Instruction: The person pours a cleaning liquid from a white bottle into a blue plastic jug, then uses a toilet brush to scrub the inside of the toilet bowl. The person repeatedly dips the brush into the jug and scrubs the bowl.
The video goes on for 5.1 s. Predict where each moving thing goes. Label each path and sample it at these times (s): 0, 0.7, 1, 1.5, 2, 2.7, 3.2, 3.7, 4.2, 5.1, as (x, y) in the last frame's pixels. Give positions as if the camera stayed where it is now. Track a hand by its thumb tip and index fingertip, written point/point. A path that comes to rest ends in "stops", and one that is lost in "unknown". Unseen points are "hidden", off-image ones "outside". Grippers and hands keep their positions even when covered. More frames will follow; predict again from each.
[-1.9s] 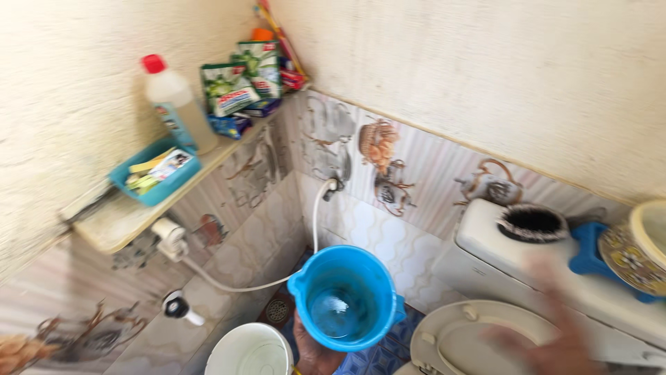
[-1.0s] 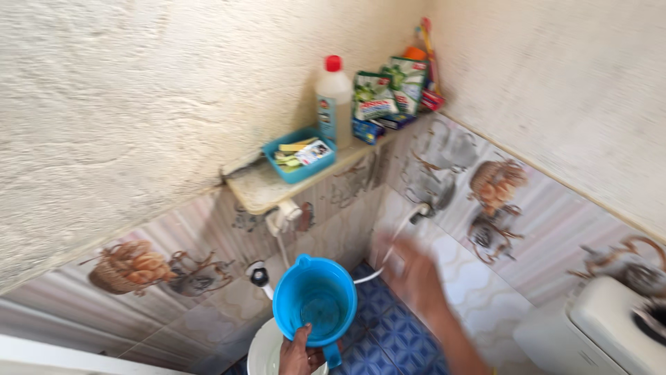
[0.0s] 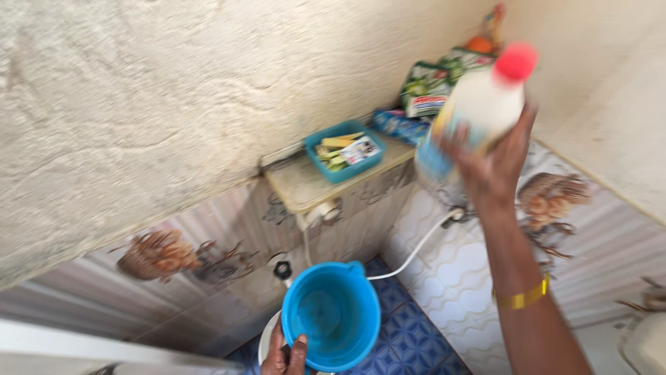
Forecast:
blue plastic jug: (331, 317) (453, 302) (508, 328) (498, 329) (510, 340) (509, 343) (506, 340) (507, 339) (488, 308) (506, 322)
white cleaning liquid bottle: (473, 125) outside outside outside outside outside outside outside outside outside
red bottle cap: (515, 63) (502, 374) outside outside outside outside outside outside outside outside
left hand: (301, 337)/(285, 311) outside/(488, 334) outside outside/(510, 362) outside outside outside/(509, 373) outside/(517, 372) outside/(488, 349) outside/(460, 372)
right hand: (440, 145)/(499, 103) outside/(485, 354) outside/(503, 369) outside/(507, 365) outside/(507, 374) outside outside outside outside (663, 336)/(611, 291)

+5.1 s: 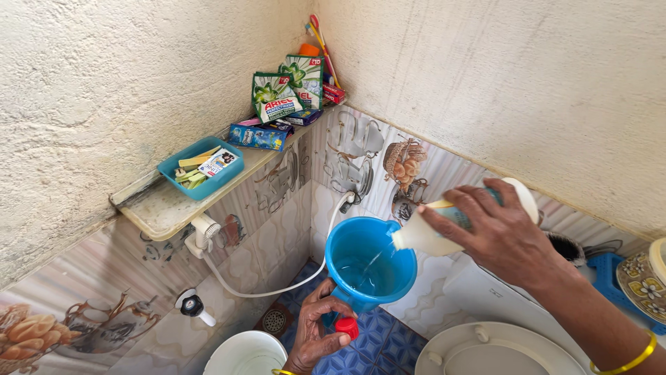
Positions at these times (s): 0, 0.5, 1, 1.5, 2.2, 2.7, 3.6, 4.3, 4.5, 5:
blue plastic jug: (370, 262) (358, 258) (355, 255) (366, 267) (355, 269) (343, 250) (367, 224) (375, 231) (380, 235) (375, 250)
white cleaning liquid bottle: (468, 218) (442, 195) (436, 200) (428, 186) (462, 244) (485, 279) (386, 298) (390, 304) (391, 306) (402, 315)
red bottle cap: (347, 328) (338, 336) (335, 329) hidden hidden (344, 319) (373, 266) (377, 275) (376, 278) (386, 282)
left hand: (343, 342)/(351, 319) (336, 344)/(344, 322) (318, 323)/(339, 317) (340, 318)/(342, 312) (338, 317)/(335, 301) (342, 311)/(341, 306) (376, 275)/(370, 258) (379, 286)/(378, 263) (374, 287)/(384, 266) (380, 285)/(374, 254)
right hand: (460, 227)/(416, 208) (436, 203)/(395, 187) (434, 223)/(391, 187) (422, 200)/(384, 185) (440, 254)/(475, 208) (464, 288)/(503, 248) (372, 325)/(398, 268) (375, 330)/(401, 268) (376, 332)/(401, 269) (385, 342)/(413, 280)

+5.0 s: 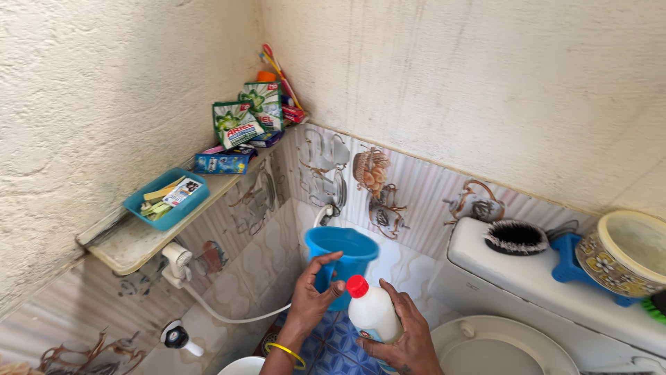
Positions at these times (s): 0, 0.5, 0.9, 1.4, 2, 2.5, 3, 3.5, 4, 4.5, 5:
blue plastic jug: (342, 255) (364, 261) (372, 258) (368, 263) (379, 260) (386, 270) (364, 290) (353, 289) (356, 288) (358, 287) (362, 294)
white cleaning liquid bottle: (375, 316) (385, 323) (388, 327) (392, 328) (400, 330) (466, 311) (564, 247) (564, 247) (577, 245) (564, 242) (564, 242)
red bottle cap: (357, 285) (370, 292) (373, 300) (377, 299) (388, 304) (471, 282) (589, 229) (587, 232) (602, 229) (598, 218) (598, 218)
left hand: (347, 288)/(344, 260) (359, 297)/(368, 278) (365, 303)/(374, 284) (372, 304)/(376, 287) (383, 311)/(386, 290) (367, 284)/(348, 246) (322, 277)/(303, 264) (314, 283)/(306, 275) (318, 282)/(310, 274) (312, 287)/(312, 277) (317, 310)/(322, 286)
right hand: (360, 344)/(383, 280) (369, 349)/(393, 285) (371, 357)/(395, 289) (375, 359)/(399, 291) (384, 360)/(404, 295) (446, 322)/(477, 286) (530, 237)/(598, 243) (532, 238)/(599, 250) (542, 241)/(614, 256) (525, 249)/(596, 261) (398, 299)/(393, 278)

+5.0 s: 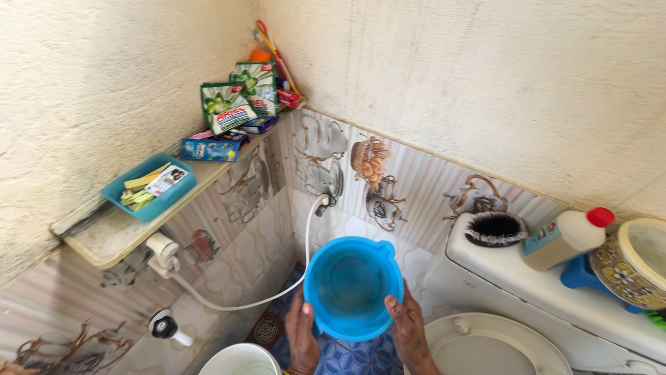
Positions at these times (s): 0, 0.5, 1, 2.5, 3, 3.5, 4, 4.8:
blue plastic jug: (353, 289) (352, 284) (326, 256) (350, 196) (342, 207) (352, 212) (345, 226) (353, 218)
black and white scrub brush: (495, 229) (495, 229) (495, 229) (495, 229) (495, 229) (495, 229) (470, 236) (422, 321)
left hand: (307, 305)/(312, 279) (333, 327)/(320, 286) (306, 290)/(292, 243) (331, 241)/(322, 196) (322, 215)/(346, 182) (334, 208)/(360, 184) (322, 230)/(345, 195) (325, 253)/(329, 204)
right hand: (390, 295)/(385, 272) (405, 279)/(386, 267) (417, 297)/(399, 284) (444, 315)/(427, 307) (439, 326)/(421, 316) (446, 320)/(452, 305) (468, 265)/(465, 220) (434, 312)/(429, 311)

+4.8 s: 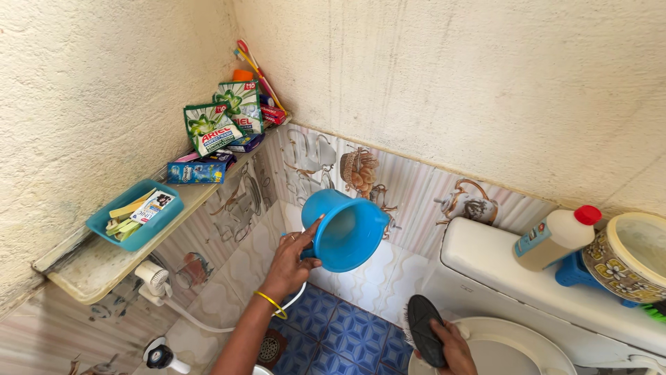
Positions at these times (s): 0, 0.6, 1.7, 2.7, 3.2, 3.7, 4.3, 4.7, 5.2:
blue plastic jug: (346, 230) (395, 233) (468, 236) (474, 240) (478, 247) (479, 248) (482, 247) (488, 243) (476, 245)
black and white scrub brush: (425, 329) (455, 327) (481, 236) (470, 237) (468, 260) (463, 265) (461, 253) (465, 256) (458, 257)
left hand: (321, 267)/(321, 218) (370, 265)/(376, 215) (436, 254)/(460, 208) (434, 255)/(462, 211) (443, 261)/(475, 218) (445, 264)/(481, 223) (446, 245)/(482, 213) (455, 240)/(492, 211) (436, 247)/(473, 211)
right hand: (436, 318)/(432, 318) (486, 342)/(455, 319) (474, 265)/(475, 248) (461, 261)/(463, 248) (473, 279)/(472, 264) (467, 277)/(465, 269) (460, 270)/(457, 257) (461, 264)/(459, 259) (464, 287)/(462, 267)

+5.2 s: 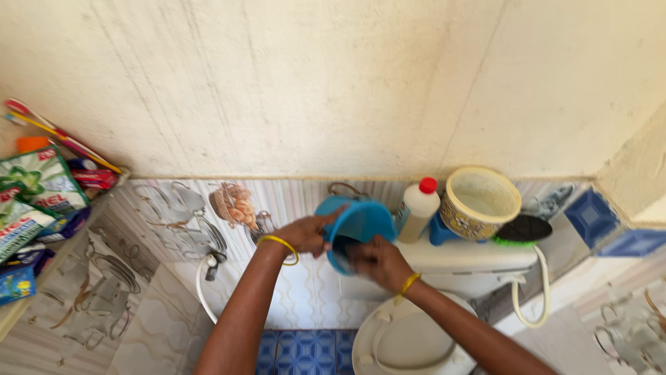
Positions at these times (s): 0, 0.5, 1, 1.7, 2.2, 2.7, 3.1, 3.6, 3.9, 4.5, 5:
blue plastic jug: (358, 233) (351, 236) (323, 245) (324, 248) (330, 245) (334, 239) (328, 234) (352, 228) (341, 223) (357, 233) (364, 232)
black and white scrub brush: (349, 249) (352, 245) (333, 230) (315, 264) (324, 259) (327, 248) (327, 230) (361, 221) (347, 223) (353, 221) (353, 224)
left hand: (324, 249)/(346, 202) (320, 257)/(340, 207) (308, 285)/(296, 239) (311, 296)/(293, 254) (317, 293)/(300, 245) (314, 285)/(305, 233) (323, 279)/(303, 239) (321, 256)/(318, 240) (289, 198)/(311, 195) (347, 196)/(351, 203) (353, 193)/(353, 204)
right hand: (360, 276)/(354, 257) (359, 261)/(355, 250) (336, 261)/(336, 253) (318, 280)/(316, 267) (320, 272)/(318, 259) (326, 251)/(329, 243) (336, 248)/(335, 236) (359, 240)/(360, 225) (360, 248)/(356, 235) (362, 244)/(354, 235) (347, 232)/(346, 227)

